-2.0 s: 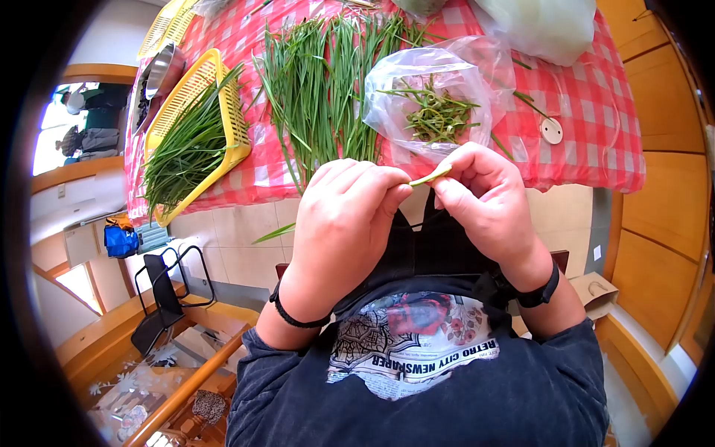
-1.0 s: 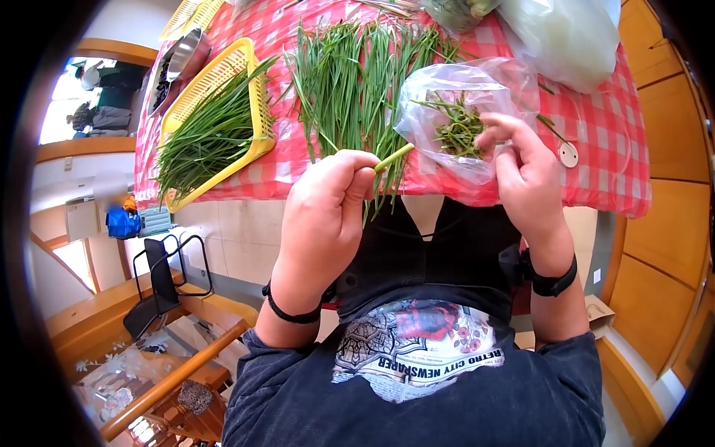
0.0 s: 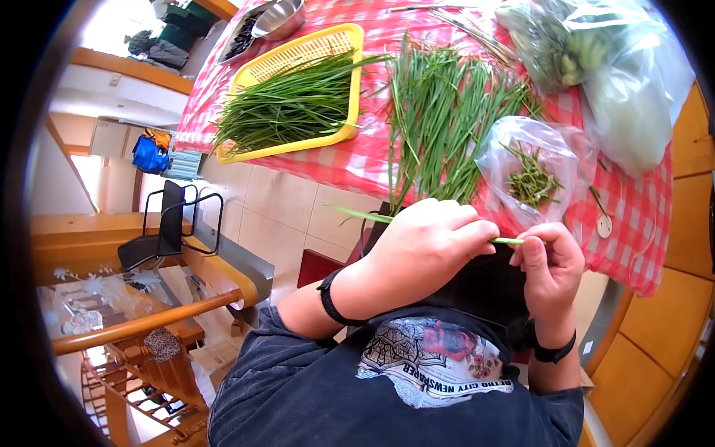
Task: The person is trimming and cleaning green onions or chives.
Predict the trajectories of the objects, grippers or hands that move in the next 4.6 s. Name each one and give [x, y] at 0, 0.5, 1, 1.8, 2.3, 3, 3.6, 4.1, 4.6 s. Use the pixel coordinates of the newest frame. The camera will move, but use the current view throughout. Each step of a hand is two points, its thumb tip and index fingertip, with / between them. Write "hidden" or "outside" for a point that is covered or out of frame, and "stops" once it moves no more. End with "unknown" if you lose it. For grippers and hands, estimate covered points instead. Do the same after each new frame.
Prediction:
green chive stalk: [378, 218] [291, 193] [261, 115] hidden hidden hidden hidden hidden hidden
thin green chive stalk: hidden hidden hidden hidden hidden hidden [502, 124] [515, 200] [507, 207]
left hand: [479, 246]/[487, 230] [253, 133]/[275, 133] [206, 119]/[213, 122] [457, 93]/[450, 78] [469, 70]/[451, 62] [461, 65]/[448, 60] [510, 130]/[507, 118] [503, 194]/[505, 185] [494, 203]/[490, 197]
right hand: [527, 235]/[520, 237] [592, 214]/[578, 228] [580, 209]/[570, 217] [574, 209]/[569, 218] [569, 208]/[568, 216] [567, 210]/[568, 218] [576, 207]/[581, 196] [525, 209]/[533, 196] [522, 211]/[530, 209]

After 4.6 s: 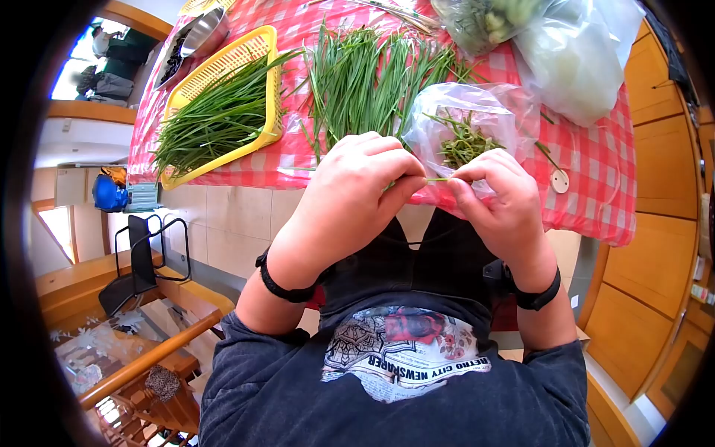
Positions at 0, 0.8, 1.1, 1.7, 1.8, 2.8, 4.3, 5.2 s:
thin green chive stalk: [433, 179] [403, 163] [409, 157] [418, 155] [419, 157] [431, 179] [437, 186] [425, 173]
left hand: [417, 177]/[411, 171] [382, 162]/[378, 158] [393, 157]/[386, 155] [403, 154]/[398, 149] [404, 156]/[398, 150] [417, 176]/[412, 172] [423, 186]/[422, 181] [420, 178]/[424, 164]
right hand: [453, 179]/[461, 176] [483, 163]/[485, 172] [473, 144]/[476, 144] [479, 152]/[475, 133] [478, 151]/[469, 133] [448, 180]/[449, 175] [452, 189]/[454, 186] [471, 166]/[464, 149]

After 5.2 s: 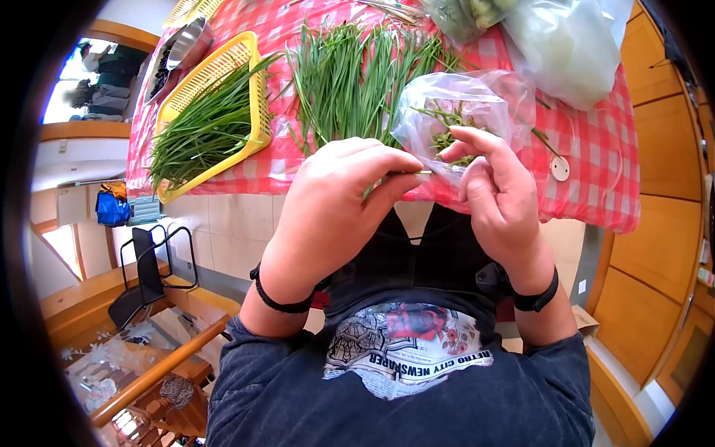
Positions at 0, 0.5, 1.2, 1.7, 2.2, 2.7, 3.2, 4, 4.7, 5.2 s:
thin green chive stalk: [411, 172] [345, 185] [209, 155] [192, 142] hidden hidden hidden hidden hidden hidden
green chive stalk: hidden hidden hidden hidden hidden hidden hidden hidden [347, 26] outside
left hand: [407, 178]/[409, 163] [382, 161]/[386, 143] [145, 161]/[157, 151] [145, 160]/[148, 160] [266, 95]/[278, 119] [341, 40]/[328, 19] [344, 41]/[332, 35] [345, 24]/[328, 32] [348, 31]/[333, 29] outside
right hand: [461, 161]/[453, 143] [476, 158]/[473, 156] [524, 152]/[518, 154] [519, 151]/[513, 152] [519, 156]/[512, 176] [521, 164]/[510, 162] stops

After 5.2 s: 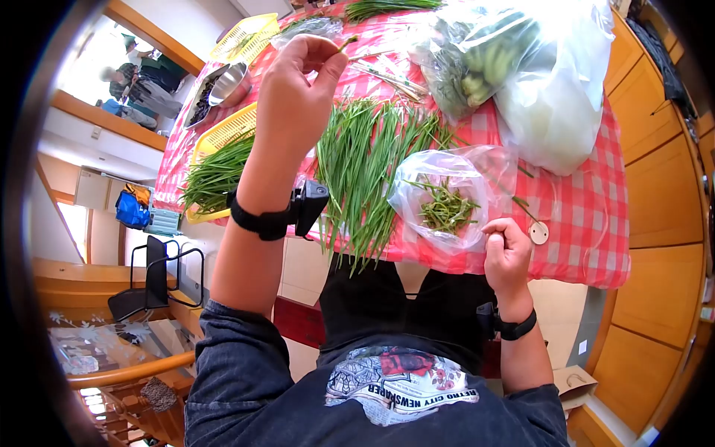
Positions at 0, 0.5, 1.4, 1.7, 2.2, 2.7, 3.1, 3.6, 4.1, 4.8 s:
green chive stalk: [342, 47] [424, 146] [413, 224] [405, 225] [399, 216] [408, 208] [412, 212] [408, 208] [404, 208] [401, 207]
left hand: [342, 53]/[332, 53] [411, 147]/[413, 141] [404, 224]/[407, 211] [402, 226]/[401, 216] [384, 216]/[382, 210] [396, 212]/[394, 205] [401, 214]/[401, 206] [395, 212]/[394, 205] [392, 212]/[391, 205] [390, 211]/[388, 206]
right hand: [496, 231]/[486, 228] [497, 230]/[487, 227] [423, 239]/[427, 209] [416, 229]/[417, 219] [434, 215]/[438, 213] [444, 214]/[447, 204] [441, 211]/[443, 201] [450, 211]/[441, 204] [455, 208]/[445, 201] [447, 209]/[448, 206]

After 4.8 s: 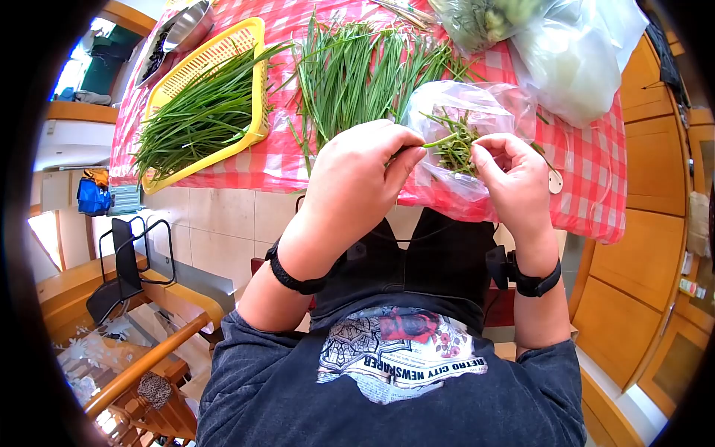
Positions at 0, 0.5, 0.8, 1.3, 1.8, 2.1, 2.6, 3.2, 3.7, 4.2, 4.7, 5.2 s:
green chive stalk: [431, 144] [430, 141] [437, 140] [449, 152] [449, 160] [429, 153] [428, 163] [424, 155] [413, 167] [425, 193] stops
left hand: [418, 149]/[414, 142] [416, 148]/[415, 139] [424, 149]/[422, 139] [433, 155]/[429, 148] [431, 159]/[425, 150] [389, 151]/[383, 145] [417, 168]/[406, 147] [442, 186]/[441, 175] [386, 170]/[379, 161] [426, 195]/[431, 171] [439, 196]/[428, 186] [437, 197]/[436, 187]
right hand: [475, 149]/[474, 146] [478, 138]/[476, 137] [475, 142]/[474, 141] [470, 159]/[470, 142] [479, 159]/[476, 157] [506, 152]/[497, 151] [496, 164]/[486, 163] [467, 187]/[468, 178] [477, 189]/[479, 183] [470, 191]/[469, 178] [462, 194]/[462, 186] [464, 196]/[464, 188]

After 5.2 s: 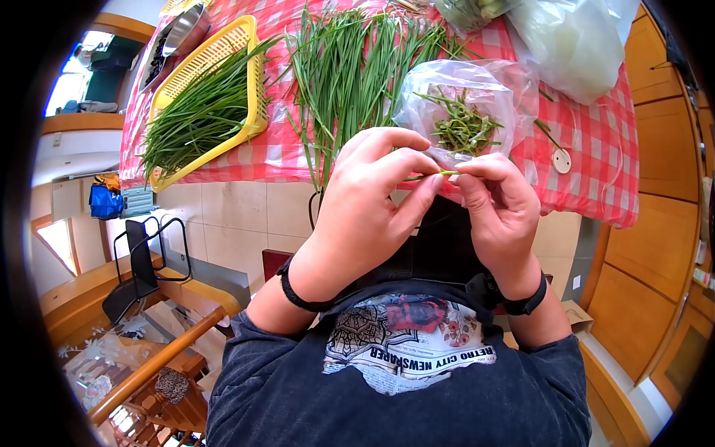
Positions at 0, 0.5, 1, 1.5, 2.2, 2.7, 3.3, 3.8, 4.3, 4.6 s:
green chive stalk: [418, 177] [404, 167] [397, 156] [473, 121] [480, 89] [352, 134] [363, 169] [166, 115] hidden hidden
left hand: [431, 177]/[428, 166] [371, 171]/[370, 164] [320, 164]/[318, 157] [386, 151]/[382, 155] [446, 170]/[457, 151] [445, 185]/[469, 148] [350, 175]/[348, 163] [113, 143]/[124, 129] [150, 120]/[139, 127] [275, 71]/[281, 103]
right hand: [459, 175]/[458, 166] [496, 167]/[495, 155] [531, 159]/[526, 149] [598, 153]/[587, 139] [563, 151]/[547, 142] [482, 163]/[466, 151] [504, 154]/[490, 174] [527, 153]/[518, 172] [524, 152]/[517, 164] [522, 142]/[515, 161]

